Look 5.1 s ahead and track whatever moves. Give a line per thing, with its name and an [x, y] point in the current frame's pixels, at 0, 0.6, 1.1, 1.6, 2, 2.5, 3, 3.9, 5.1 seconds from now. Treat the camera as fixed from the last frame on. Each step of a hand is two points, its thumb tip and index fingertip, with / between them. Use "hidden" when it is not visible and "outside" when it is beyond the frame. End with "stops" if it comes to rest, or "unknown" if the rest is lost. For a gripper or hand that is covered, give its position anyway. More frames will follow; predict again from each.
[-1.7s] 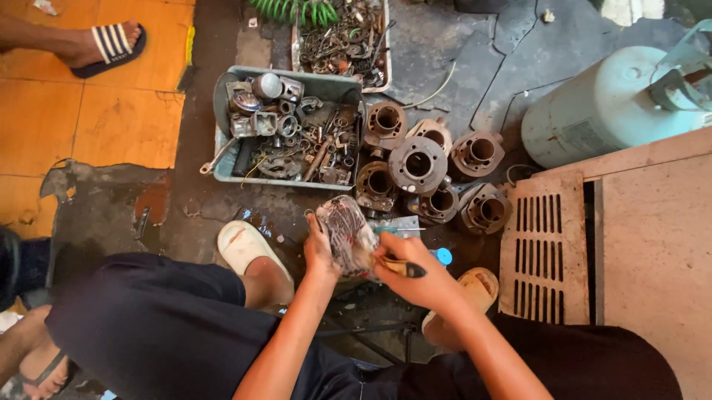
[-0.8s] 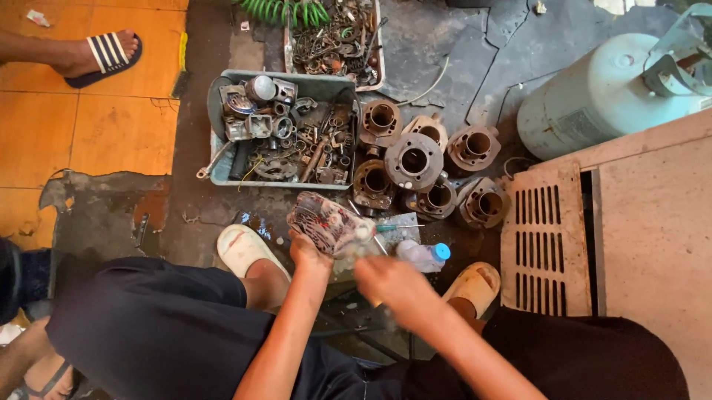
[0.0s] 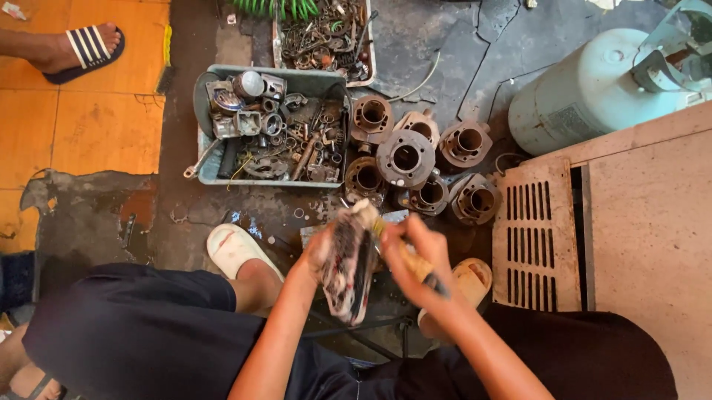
wooden-handled paintbrush: [403, 251] [424, 262] [415, 248] [380, 267] [375, 271] [374, 279] [365, 235] [346, 215] [350, 210]
small metal tray: [348, 264] [351, 270] [354, 256] [350, 240] [353, 229] [332, 230] [310, 198] [304, 105] [303, 115]
left hand: [360, 207]/[376, 224] [350, 214]/[363, 234] [343, 202]/[355, 225] [338, 199]/[342, 232] [345, 208]/[351, 226] [301, 200]/[323, 204] [275, 190]/[272, 189] [280, 110]/[290, 104] [324, 153]/[314, 150]
right hand: [384, 238]/[384, 241] [402, 237]/[402, 244] [385, 239]/[387, 245] [362, 265]/[359, 261] [350, 273]/[354, 266] [358, 277]/[355, 273] [352, 232]/[355, 231] [336, 206]/[336, 209] [342, 201]/[344, 207]

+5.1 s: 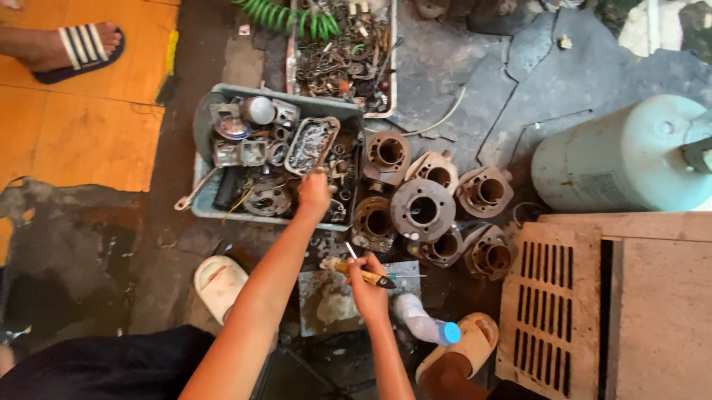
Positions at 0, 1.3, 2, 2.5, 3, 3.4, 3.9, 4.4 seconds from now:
wooden-handled paintbrush: [358, 272] outside [465, 393] outside outside outside outside outside
metal connecting rod: hidden [369, 330] [370, 351] [378, 346] [373, 335] [374, 332] [371, 313] [379, 335]
left hand: [331, 190]/[320, 185] [373, 295]/[391, 274] [378, 299]/[398, 325] [384, 296]/[373, 350] [374, 298]/[378, 347] [380, 294]/[394, 320] [372, 278]/[387, 302] [368, 290]/[373, 345]
right hand: [350, 261]/[351, 268] [413, 393]/[422, 399] [428, 378]/[436, 396] [417, 376]/outside [422, 382]/[427, 392] outside [404, 391]/outside outside

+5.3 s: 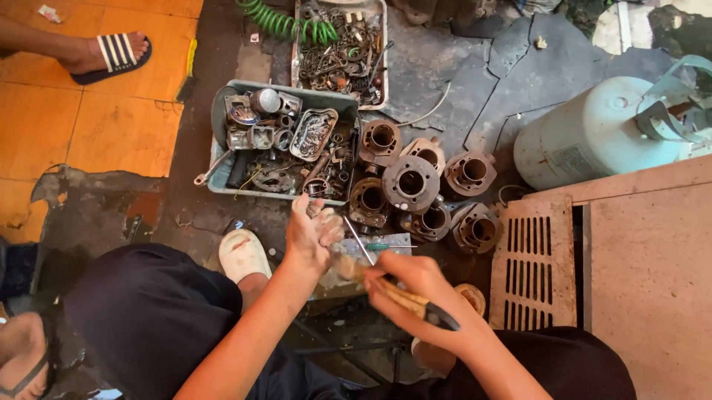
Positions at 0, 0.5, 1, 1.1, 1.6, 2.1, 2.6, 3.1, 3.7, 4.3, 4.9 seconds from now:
wooden-handled paintbrush: [397, 294] [391, 302] [389, 294] [389, 295] [387, 297] [410, 275] [409, 289] [395, 297] [391, 294] [392, 292] [408, 280]
metal connecting rod: [332, 239] [339, 244] [332, 234] [328, 229] [344, 246] [346, 258] [348, 264] [343, 250] [335, 244] [335, 244] [347, 256]
left hand: [306, 194]/[319, 208] [321, 184]/[343, 211] [314, 185]/[326, 209] [305, 175]/[320, 204] [346, 185]/[355, 216] [351, 194]/[376, 219] [363, 207]/[369, 227] [338, 191]/[345, 220] [311, 185]/[324, 211] [307, 189]/[315, 220] [342, 191]/[348, 199]
right hand: [367, 286]/[386, 289] [361, 296]/[370, 302] [354, 284]/[358, 292] [362, 279]/[368, 278] [358, 281]/[373, 285] [378, 273]/[383, 273] [374, 280]/[376, 287] [371, 291]/[370, 297] [365, 289]/[387, 292] [375, 288]/[375, 291] [377, 271]/[385, 281]

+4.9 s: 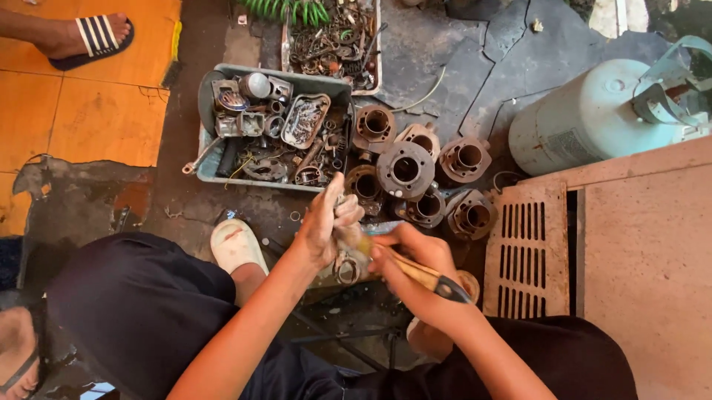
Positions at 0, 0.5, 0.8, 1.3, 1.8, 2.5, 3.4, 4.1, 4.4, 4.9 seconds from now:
wooden-handled paintbrush: [406, 267] [417, 258] [408, 264] [391, 269] [379, 272] [384, 268] [349, 219] [346, 214] stops
metal connecting rod: [343, 244] [353, 259] [346, 238] [339, 228] [341, 231] [354, 247] [297, 110] [305, 117] [303, 124] [303, 124]
left hand: [337, 178]/[343, 186] [346, 184]/[385, 199] [326, 178]/[359, 185] [295, 184]/[306, 204] [332, 181]/[338, 201] [365, 197]/[367, 209] [306, 111]/[303, 97] [310, 128]/[309, 125] [309, 172]/[304, 172] [314, 167]/[305, 162]
right hand: [374, 259]/[382, 268] [381, 250]/[373, 253] [385, 263]/[377, 262] [374, 263]/[370, 260] [359, 268]/[380, 274] [360, 261]/[385, 266] [337, 210]/[340, 215] [336, 203]/[336, 213] stops

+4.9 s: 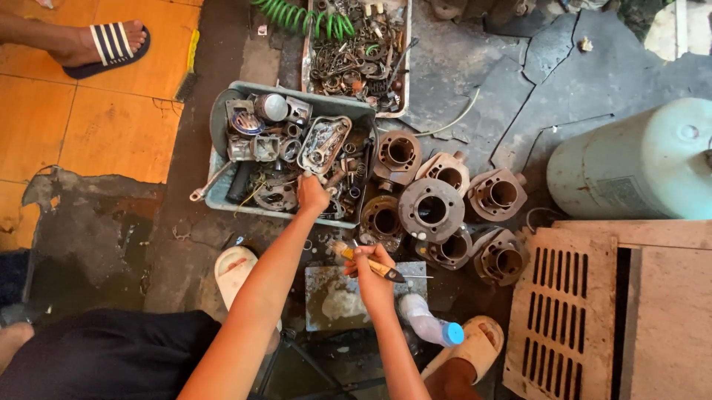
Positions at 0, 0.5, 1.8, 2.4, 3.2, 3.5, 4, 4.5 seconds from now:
wooden-handled paintbrush: [369, 263] [535, 290] [433, 370] [429, 395] outside [418, 392] outside [420, 396]
tubular metal socket wrench: [323, 186] [358, 148] [376, 319] [373, 321] [354, 331] [360, 332] [361, 334] [352, 312]
left hand: [331, 195]/[321, 189] [365, 136]/[364, 130] [396, 296]/[402, 308] [394, 286]/[396, 314] [379, 289]/[378, 312] [383, 287]/[394, 301] [381, 284]/[397, 309] [381, 280]/[371, 295]
right hand: [357, 248]/[352, 256] [500, 250]/[495, 257] [408, 347]/[418, 355] [401, 373]/[410, 384] [394, 373]/[391, 386] [389, 394]/[393, 389] outside outside

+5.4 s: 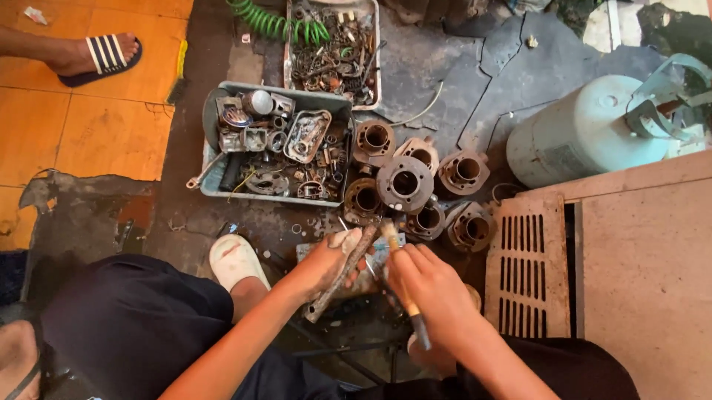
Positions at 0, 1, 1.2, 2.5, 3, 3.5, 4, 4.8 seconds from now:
wooden-handled paintbrush: [405, 287] [383, 329] [395, 319] [464, 279] [455, 283] [468, 278] [383, 333] [388, 328]
tubular metal socket wrench: [342, 273] [336, 267] [336, 265] [363, 264] [362, 266] [352, 251] [333, 278] [325, 260]
left hand: [361, 234]/[366, 250] [352, 222]/[364, 228] [340, 214]/[363, 238] [354, 265]/[371, 258] [361, 269]/[370, 267] [359, 250]/[361, 270] [351, 231]/[363, 244] [313, 213]/[332, 230]
right hand: [396, 305]/[394, 298] [364, 323]/[357, 322] [365, 316]/[375, 320] [430, 262]/[436, 270] [413, 269]/[421, 277] [431, 262]/[431, 265] [356, 314]/[366, 325] [356, 305]/[366, 313]

